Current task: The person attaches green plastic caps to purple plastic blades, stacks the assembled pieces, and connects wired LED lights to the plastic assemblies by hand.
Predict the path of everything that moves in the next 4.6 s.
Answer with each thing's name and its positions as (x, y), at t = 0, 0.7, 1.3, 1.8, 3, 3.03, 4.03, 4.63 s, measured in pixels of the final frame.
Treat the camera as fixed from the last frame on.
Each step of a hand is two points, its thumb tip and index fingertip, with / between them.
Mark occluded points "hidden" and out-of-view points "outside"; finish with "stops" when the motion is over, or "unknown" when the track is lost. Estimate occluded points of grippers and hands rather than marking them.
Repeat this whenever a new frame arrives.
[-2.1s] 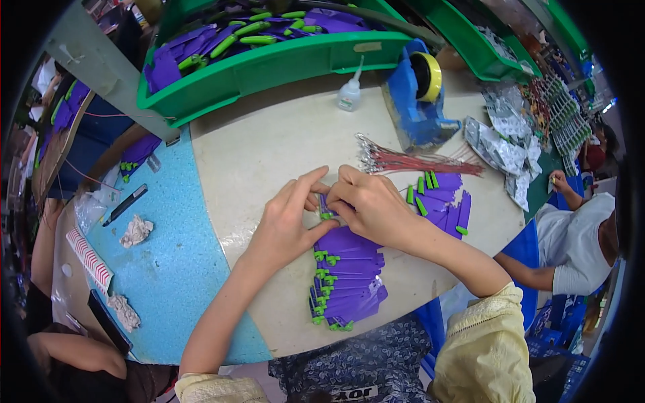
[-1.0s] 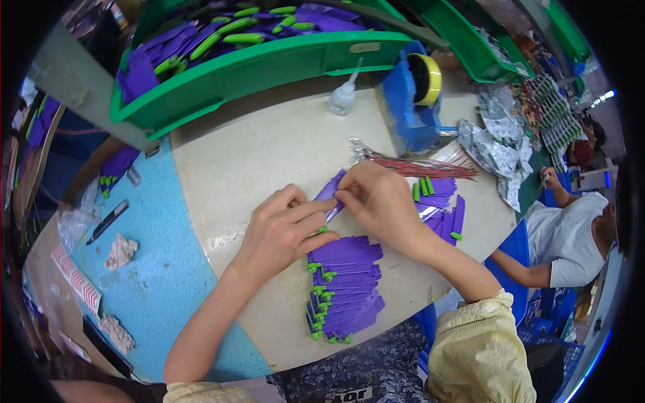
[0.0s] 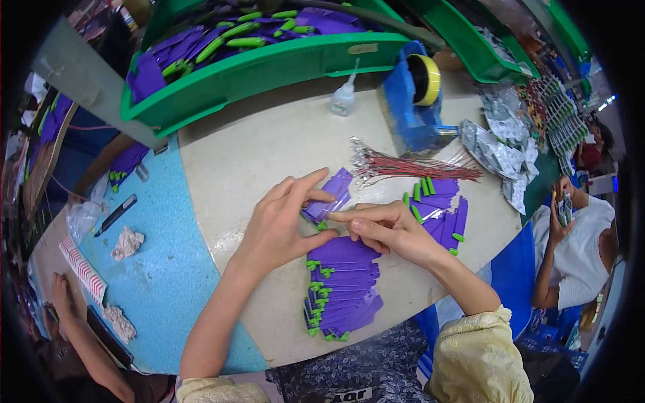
purple plastic blade with green cap: (329, 196) (313, 196) (305, 169) stops
purple plastic blade with green cap: hidden (335, 239) (310, 211) (293, 213) (321, 214) (321, 211) (322, 204) (324, 201)
left hand: (327, 233)/(324, 172) (307, 222)/(314, 197) (301, 228)/(299, 206) (303, 220)/(285, 186) (318, 229)/(297, 221) (320, 228)/(298, 220) (318, 238)/(303, 227) (319, 243)/(303, 229)
right hand: (350, 226)/(331, 218) (382, 174)/(381, 169) (326, 204)/(329, 194) (291, 205)/(297, 200) (326, 217)/(321, 211) (328, 215)/(323, 208) (344, 193)/(347, 191) (445, 117)/(442, 128)

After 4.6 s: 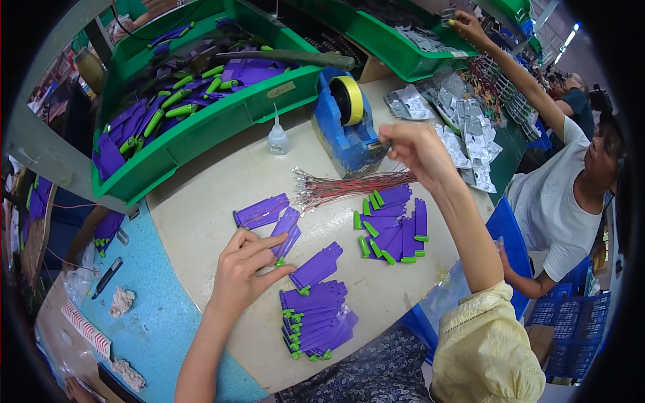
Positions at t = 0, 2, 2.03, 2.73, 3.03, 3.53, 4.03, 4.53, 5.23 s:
purple plastic blade with green cap: (284, 234) (251, 227) stops
purple plastic blade with green cap: (315, 267) (305, 259) (297, 258) (283, 253) (282, 253) (292, 250) (290, 248) (282, 249) (288, 235)
thin red LED wire: (289, 228) (254, 230) stops
thin red LED wire: hidden (308, 176) (307, 179) (300, 213) (296, 229) (291, 255) hidden hidden (296, 232)
left hand: (290, 272)/(272, 262) (301, 279)/(296, 263) (292, 277)/(288, 260) (292, 270)/(274, 235) (293, 269)/(273, 236) (294, 269)/(275, 240) (293, 269)/(280, 258) (292, 269)/(274, 257) (294, 271)/(283, 259)
right hand: (382, 127)/(382, 139) (310, 176)/(312, 173) (311, 178)/(313, 174) (291, 251)/(293, 247) (294, 255)/(293, 251) (298, 255)/(297, 250) (300, 256)/(289, 250) (299, 257)/(290, 254) (328, 199)/(325, 179)

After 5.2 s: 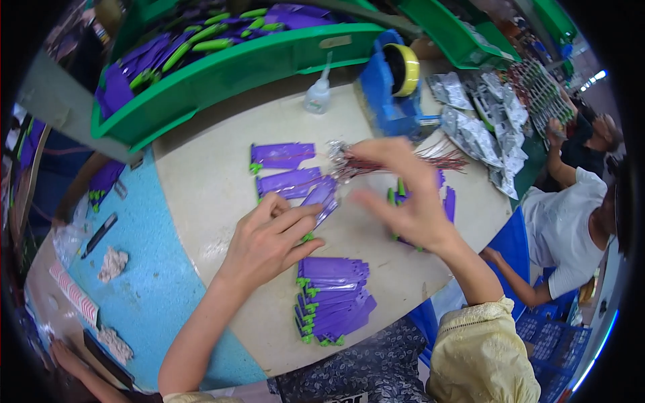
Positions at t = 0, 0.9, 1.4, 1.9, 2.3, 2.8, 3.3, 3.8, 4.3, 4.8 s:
purple plastic blade with green cap: (319, 204) (317, 205) (305, 215) (307, 203) (283, 188) stops
purple plastic blade with green cap: (331, 267) (331, 267) (331, 267) (334, 265) (306, 226) (314, 224) (313, 222) (311, 221) (320, 209) (317, 207)
thin red LED wire: (324, 201) (327, 200) (321, 200) (316, 200) (308, 195) (298, 189) stops
thin red LED wire: hidden hidden hidden hidden hidden hidden hidden hidden (325, 211) (330, 194)
left hand: (316, 243)/(307, 229) (317, 240)/(313, 182) (316, 238)/(302, 207) (313, 271)/(317, 260) (299, 246)/(296, 227) (316, 244)/(297, 207) (319, 245)/(301, 220) (319, 244)/(301, 226) (321, 249)/(309, 236) (316, 254)/(296, 242)
right hand: (370, 170)/(372, 148) (328, 233)/(310, 222) (320, 203)/(322, 193) (359, 199)/(345, 194) (322, 197)/(321, 191) (324, 241)/(322, 239) (325, 237)/(316, 235) (328, 230)/(319, 228) (340, 193)/(341, 188) (430, 113)/(435, 128)

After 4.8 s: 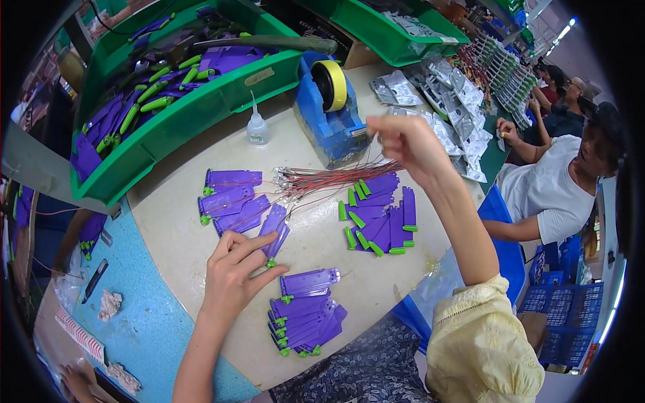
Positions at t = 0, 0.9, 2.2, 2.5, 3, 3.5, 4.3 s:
purple plastic blade with green cap: (273, 231) (266, 235) (254, 226) stops
purple plastic blade with green cap: (308, 281) (308, 281) (288, 256) (284, 253) (282, 254) (279, 258) (283, 244)
left hand: (282, 273)/(261, 266) (280, 264)/(272, 246) (287, 275)/(267, 257) (286, 274)/(270, 262) (287, 275)/(266, 261) (291, 275)/(268, 260) (291, 280)/(273, 271)
right hand: (366, 120)/(374, 133) (307, 223)/(296, 213) (287, 261)/(287, 255) (294, 269)/(286, 263) (293, 269)/(285, 264) (289, 269)/(287, 264) (355, 141)/(355, 136)

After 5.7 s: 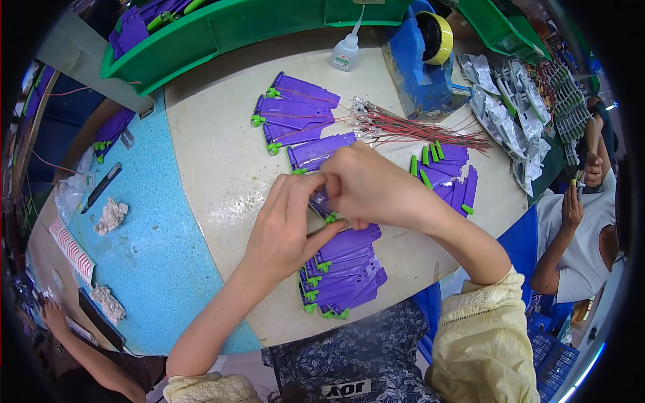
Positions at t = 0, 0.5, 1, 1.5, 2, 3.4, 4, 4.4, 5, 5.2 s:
purple plastic blade with green cap: (321, 151) (312, 140) (307, 143) stops
purple plastic blade with green cap: (324, 205) (306, 157) stops
purple plastic blade with green cap: (349, 242) (349, 242) (332, 208) (341, 199) (341, 188) (336, 187) (325, 199) (322, 162) stops
purple plastic blade with green cap: hidden hidden hidden hidden hidden (339, 254) (339, 254) (324, 206) (333, 211) (338, 209)
thin red LED wire: hidden hidden hidden hidden (343, 195) (369, 155) (362, 155) (356, 155) stops
thin red LED wire: hidden hidden hidden hidden hidden hidden hidden (377, 111) (366, 147) (361, 161)
left hand: (334, 223)/(322, 180) (302, 175)/(312, 109) (329, 227)/(331, 193) (333, 229)/(322, 183) (332, 229)/(326, 206) (334, 226)/(334, 200) (328, 219)/(321, 186) (315, 237)/(324, 215) (339, 231)/(326, 184) (339, 231)/(327, 191)
right hand: (337, 193)/(343, 194) (380, 116)/(379, 110) (342, 207)/(346, 203) (346, 223)/(336, 215) (353, 195)/(357, 193) (356, 193)/(353, 173) (330, 189)/(336, 191) (380, 109)/(382, 105) (342, 222)/(341, 219) (346, 223)/(332, 220)

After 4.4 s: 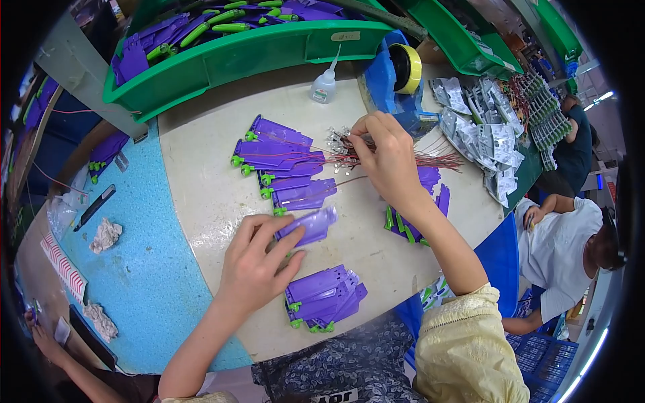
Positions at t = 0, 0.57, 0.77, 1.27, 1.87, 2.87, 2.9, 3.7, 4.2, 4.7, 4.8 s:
purple plastic blade with green cap: (305, 228) (314, 232) (318, 230) (325, 215) (321, 212) (319, 216) (318, 216) (294, 206) stops
purple plastic blade with green cap: hidden hidden hidden (316, 283) (316, 283) (316, 283) (316, 283) (316, 283) (321, 225) (314, 242) (316, 238)
thin red LED wire: (353, 139) (343, 173) (339, 185) (329, 218) (348, 203) (348, 182) (348, 183) (336, 196) (336, 196) hidden hidden
left hand: (298, 256)/(306, 236) (320, 250)/(307, 208) (321, 250)/(308, 214) (317, 255)/(302, 241) (316, 255)/(296, 244) (317, 248)/(306, 240) (316, 248)/(309, 237) (307, 286)/(311, 262) (311, 252)/(310, 221) (315, 256)/(306, 214) (316, 255)/(304, 214)
right hand: (356, 137)/(358, 133) (323, 242)/(322, 240) (326, 243)/(313, 240) (334, 207)/(340, 205) (429, 116)/(425, 129) (341, 229)/(331, 215) (344, 222)/(336, 209) (345, 144)/(345, 139) (333, 239)/(334, 228) (314, 236)/(317, 230) (319, 238)/(318, 233)

